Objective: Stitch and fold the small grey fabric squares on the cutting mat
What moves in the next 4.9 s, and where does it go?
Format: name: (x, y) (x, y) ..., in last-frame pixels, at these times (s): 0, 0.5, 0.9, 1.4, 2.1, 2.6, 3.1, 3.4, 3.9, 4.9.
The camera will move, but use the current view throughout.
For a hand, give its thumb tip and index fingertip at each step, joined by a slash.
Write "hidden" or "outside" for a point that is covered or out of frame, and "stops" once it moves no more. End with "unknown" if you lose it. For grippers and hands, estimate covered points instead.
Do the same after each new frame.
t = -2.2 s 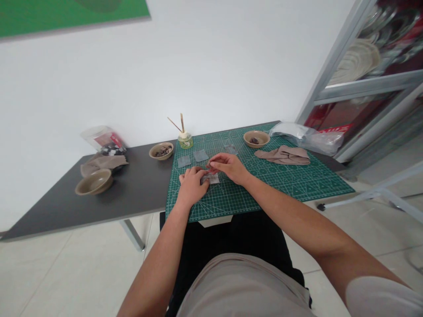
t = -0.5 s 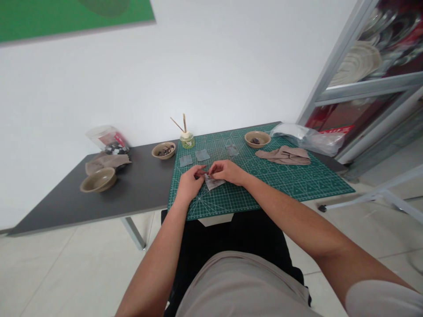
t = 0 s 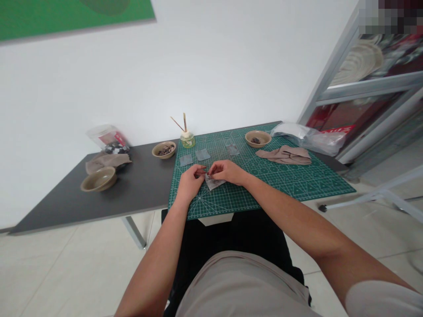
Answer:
small grey fabric square: (213, 181) (216, 180) (215, 177) (214, 176) (215, 176) (211, 177) (210, 175) (211, 175) (215, 164) hidden
left hand: (202, 176)/(206, 169) (212, 179)/(212, 176) (210, 178)/(210, 174) (210, 177)/(209, 175) (210, 178)/(210, 175) (208, 175)/(206, 177) (201, 169)/(200, 173) (201, 169)/(199, 173) (201, 169)/(199, 171) (199, 171)/(197, 176)
right hand: (212, 179)/(210, 176) (212, 167)/(211, 165) (212, 168)/(211, 163) (213, 166)/(212, 163) (211, 171)/(212, 166) (209, 175)/(209, 168) (206, 179)/(210, 167) (210, 175)/(212, 168) (213, 167)/(213, 167) (205, 178)/(193, 168)

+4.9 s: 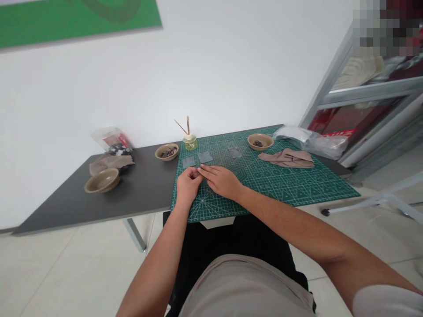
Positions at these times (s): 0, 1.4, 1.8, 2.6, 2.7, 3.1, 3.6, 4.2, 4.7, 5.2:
left hand: (202, 173)/(199, 178) (203, 173)/(200, 175) (203, 174)/(200, 176) (203, 173)/(200, 177) (203, 173)/(200, 175) (202, 175)/(199, 179) (203, 174)/(201, 178) (204, 174)/(199, 177) (206, 173)/(203, 170) (203, 174)/(199, 179)
right hand: (207, 180)/(195, 171) (209, 179)/(199, 167) (209, 178)/(199, 167) (209, 179)/(198, 168) (210, 177)/(201, 165) (208, 180)/(197, 170) (209, 179)/(200, 168) (212, 174)/(204, 164) (214, 172)/(206, 160) (208, 179)/(198, 170)

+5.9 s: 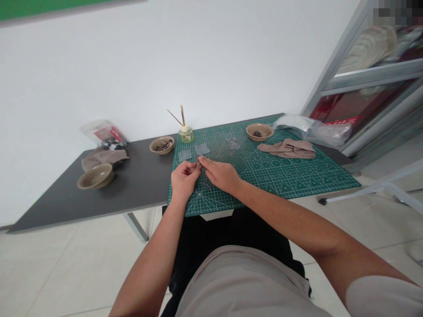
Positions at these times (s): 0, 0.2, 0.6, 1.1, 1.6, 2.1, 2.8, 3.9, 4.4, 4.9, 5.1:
left hand: (201, 167)/(197, 170) (201, 167)/(197, 172) (200, 167)/(196, 171) (201, 167)/(196, 170) (200, 166)/(195, 168) (200, 167)/(195, 169) (200, 166)/(194, 168) (196, 164)/(192, 166) (199, 163)/(196, 161) stops
right hand: (207, 170)/(196, 160) (205, 172)/(194, 163) (205, 172)/(193, 163) (207, 171)/(195, 161) (208, 170)/(196, 159) (205, 173)/(192, 164) (207, 170)/(197, 159) (208, 167)/(201, 156) stops

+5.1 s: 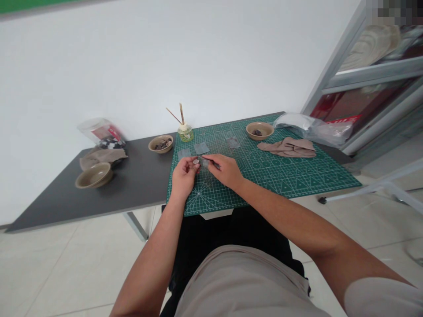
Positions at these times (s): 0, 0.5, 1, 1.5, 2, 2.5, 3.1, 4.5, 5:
right hand: (208, 164)/(200, 159) (205, 162)/(199, 161) (203, 165)/(201, 164) (203, 165)/(202, 166) (203, 167)/(203, 167) stops

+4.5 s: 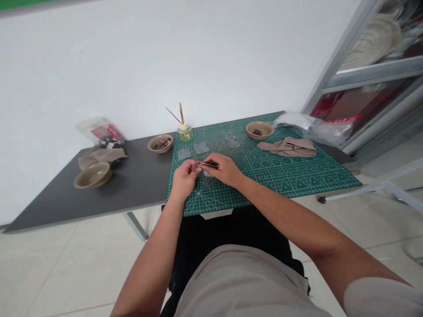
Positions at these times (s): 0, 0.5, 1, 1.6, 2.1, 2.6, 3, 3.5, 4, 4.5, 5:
right hand: (202, 167)/(203, 167) (202, 166)/(204, 168) (202, 166)/(206, 168) (201, 167)/(204, 168) (202, 168)/(205, 169) (202, 168)/(205, 168) (202, 168)/(204, 169) (208, 162)/(209, 161) (206, 165)/(206, 165) stops

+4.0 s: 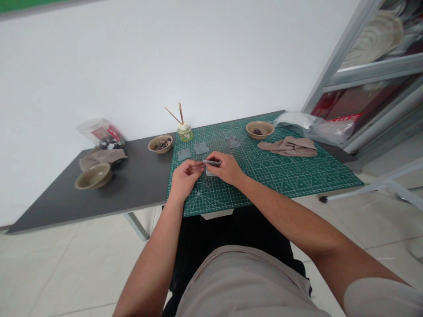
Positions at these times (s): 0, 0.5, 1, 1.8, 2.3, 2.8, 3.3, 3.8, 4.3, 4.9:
left hand: (204, 170)/(201, 166) (203, 170)/(200, 168) (202, 171)/(199, 173) (202, 170)/(196, 172) (203, 172)/(199, 173) stops

